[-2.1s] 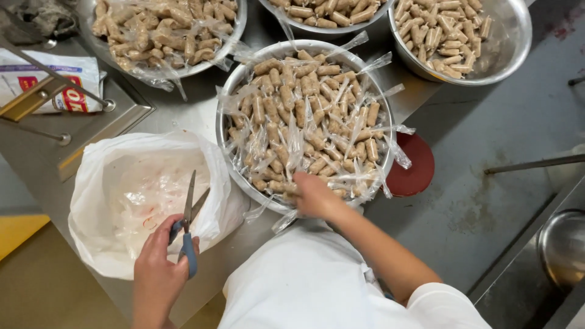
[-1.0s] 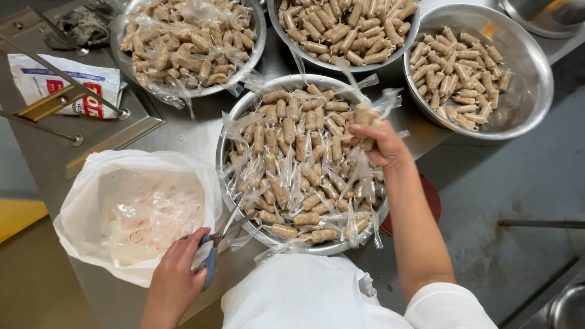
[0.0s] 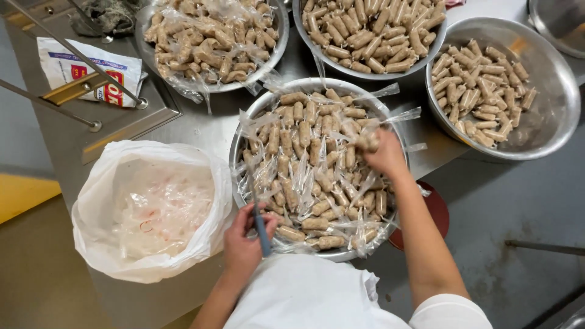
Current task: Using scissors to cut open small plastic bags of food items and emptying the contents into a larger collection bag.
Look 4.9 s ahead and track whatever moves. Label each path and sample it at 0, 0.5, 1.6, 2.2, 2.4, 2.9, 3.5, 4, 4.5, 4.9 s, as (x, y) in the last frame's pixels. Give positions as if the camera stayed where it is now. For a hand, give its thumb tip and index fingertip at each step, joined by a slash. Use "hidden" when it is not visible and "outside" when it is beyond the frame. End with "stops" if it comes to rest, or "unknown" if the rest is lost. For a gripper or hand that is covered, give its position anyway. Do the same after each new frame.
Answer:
blue-handled scissors: (256, 210) (239, 220) (164, 274) (163, 270) (159, 275) (167, 275) (138, 287) (125, 289) (137, 282) (133, 281)
bunch of small wrapped tan rolls: (366, 140) (360, 122) (158, 210) (169, 212) (177, 203) (171, 206) (170, 207) (170, 207) (126, 180) (144, 185)
left hand: (277, 224)/(268, 206) (260, 233)/(248, 217) (169, 302)/(166, 297) (169, 294)/(168, 293) (166, 303)/(166, 299) (172, 303)/(173, 293) (147, 311)/(156, 304) (133, 305)/(145, 303) (145, 302)/(163, 298) (144, 301)/(159, 299)
right hand: (360, 154)/(365, 145) (369, 128)/(365, 118) (172, 235)/(155, 217) (178, 233)/(167, 212) (188, 217)/(178, 201) (185, 212)/(177, 200) (186, 206)/(172, 201) (183, 211)/(169, 204) (115, 182)/(118, 165) (137, 187)/(134, 174)

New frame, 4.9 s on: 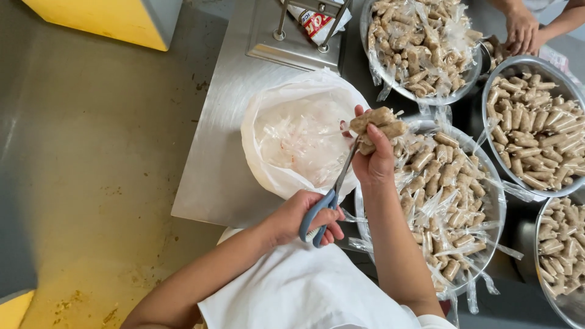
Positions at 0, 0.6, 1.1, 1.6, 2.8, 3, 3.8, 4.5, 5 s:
blue-handled scissors: (335, 191) (329, 191) (323, 193) (323, 195) (315, 184) (328, 189) (367, 211) (373, 218) (371, 219)
bunch of small wrapped tan rolls: (377, 128) (377, 132) (369, 138) (373, 145) outside hidden hidden hidden hidden
bunch of small wrapped tan rolls: hidden hidden hidden hidden hidden hidden (458, 205) (454, 227) (471, 198)
left hand: (340, 213)/(340, 218) (334, 210)/(333, 215) (329, 207)/(328, 216) (327, 216)/(327, 220) (321, 201)/(321, 204) (335, 205)/(333, 208) (374, 227)/(371, 226) (379, 235)/(375, 233) (379, 236)/(374, 232)
right hand: (370, 125)/(369, 113) (371, 125)/(371, 121) (363, 128)/(368, 137) (375, 136)/(372, 141) outside (462, 181)/(460, 184) (463, 225)/(453, 203) (442, 238)/(449, 222) (462, 209)/(480, 195)

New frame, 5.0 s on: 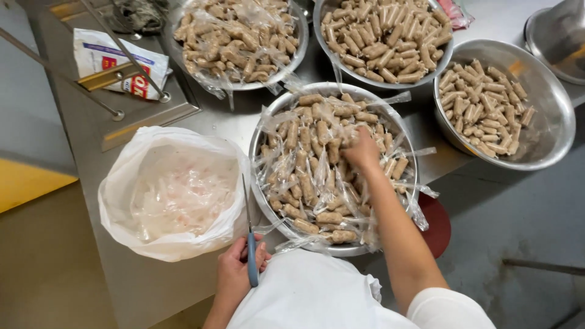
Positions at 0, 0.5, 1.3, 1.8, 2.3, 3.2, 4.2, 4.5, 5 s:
blue-handled scissors: (250, 233) (222, 240) (287, 179) (191, 239) (179, 253) (180, 258) (175, 262) (148, 260) (180, 252)
bunch of small wrapped tan rolls: (348, 140) (347, 144) (298, 195) (236, 174) (199, 196) (194, 201) (199, 211) (170, 183) (189, 157)
left hand: (264, 244)/(264, 241) (233, 256)/(233, 250) (271, 190)/(271, 167) (199, 265)/(196, 246) (186, 282)/(177, 284) (189, 284)/(184, 286) (182, 286)/(186, 284) (160, 281)/(169, 277) (191, 268)/(204, 271)
right hand: (347, 155)/(355, 131) (341, 144)/(343, 145) (300, 176)/(281, 174) (231, 200)/(226, 168) (204, 216)/(189, 190) (204, 216)/(183, 190) (214, 222)/(200, 206) (171, 200)/(169, 190) (176, 153)/(184, 143)

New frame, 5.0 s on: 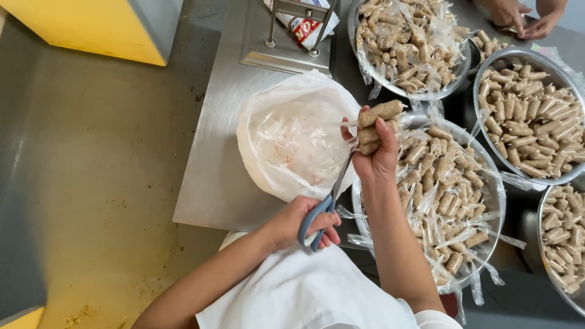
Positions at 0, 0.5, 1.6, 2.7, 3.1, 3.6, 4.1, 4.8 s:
blue-handled scissors: (331, 196) (328, 194) (320, 191) (320, 193) (305, 184) (336, 187) (354, 194) (383, 207)
bunch of small wrapped tan rolls: (378, 126) (371, 135) (359, 148) (366, 155) outside hidden hidden hidden
bunch of small wrapped tan rolls: hidden hidden hidden hidden hidden (447, 196) (466, 187) (468, 179)
left hand: (339, 215)/(338, 223) (336, 216)/(337, 223) (325, 210)/(325, 218) (325, 210)/(324, 217) (310, 201)/(312, 207) (341, 204)/(341, 209) (362, 210)/(360, 213) (392, 222)/(389, 225)
right hand: (378, 118)/(376, 112) (366, 128)/(372, 120) (356, 142)/(359, 140) (363, 147)/(369, 151) outside (452, 208)/(467, 196) (454, 198)/(465, 187) (458, 174)/(464, 175)

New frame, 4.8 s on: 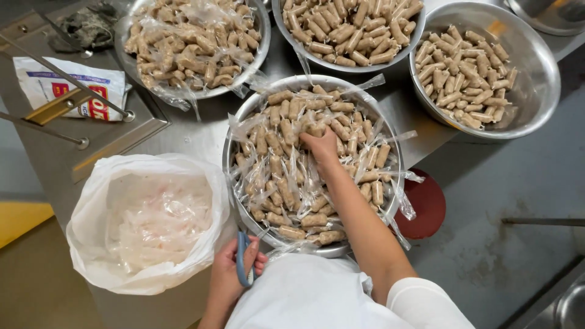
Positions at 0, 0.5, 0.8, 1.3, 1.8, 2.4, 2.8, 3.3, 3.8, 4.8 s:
blue-handled scissors: (241, 235) (237, 236) (218, 247) (179, 279) (171, 284) (157, 285) (161, 284) (153, 294) (157, 291) (122, 302)
bunch of small wrapped tan rolls: (314, 130) (336, 122) (339, 126) (345, 123) (328, 134) (163, 216) (172, 214) (172, 207) (175, 215) (144, 208)
left hand: (257, 243)/(261, 243) (252, 248)/(253, 247) (233, 258)/(234, 255) (193, 300)/(192, 288) (182, 305)/(181, 301) (167, 315)/(163, 311) (169, 315)/(169, 309) (164, 321)/(169, 316) (169, 313)/(171, 318) (135, 325)/(147, 316)
right hand: (298, 136)/(312, 126) (333, 137)/(337, 122) (332, 136)/(339, 128) (333, 133)/(345, 125) (314, 143)/(320, 136) (174, 237)/(158, 219) (186, 230)/(170, 217) (182, 213)/(171, 201) (189, 212)/(173, 210) (145, 222)/(136, 216)

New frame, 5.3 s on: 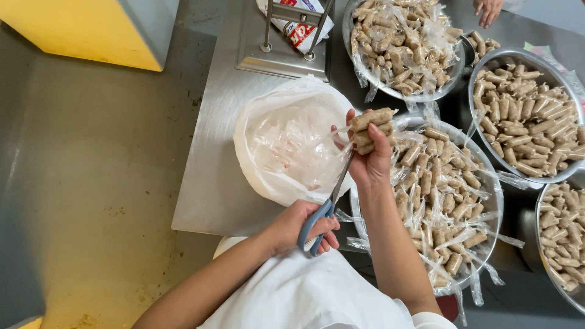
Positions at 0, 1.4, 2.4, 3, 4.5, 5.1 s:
blue-handled scissors: (331, 200) (326, 203) (324, 204) (317, 199) (341, 196) (366, 218)
bunch of small wrapped tan rolls: (371, 130) (369, 139) (364, 152) (353, 157) hidden hidden
left hand: (337, 222)/(337, 227) (332, 224)/(334, 231) (328, 225)/(332, 230) (321, 218)/(325, 223) (345, 209)/(347, 217) (373, 217)/(370, 224)
right hand: (369, 125)/(368, 113) (367, 133)/(366, 122) (362, 144)/(364, 145) (346, 149)/(353, 149) (457, 172)/(455, 170) (439, 198)/(450, 189)

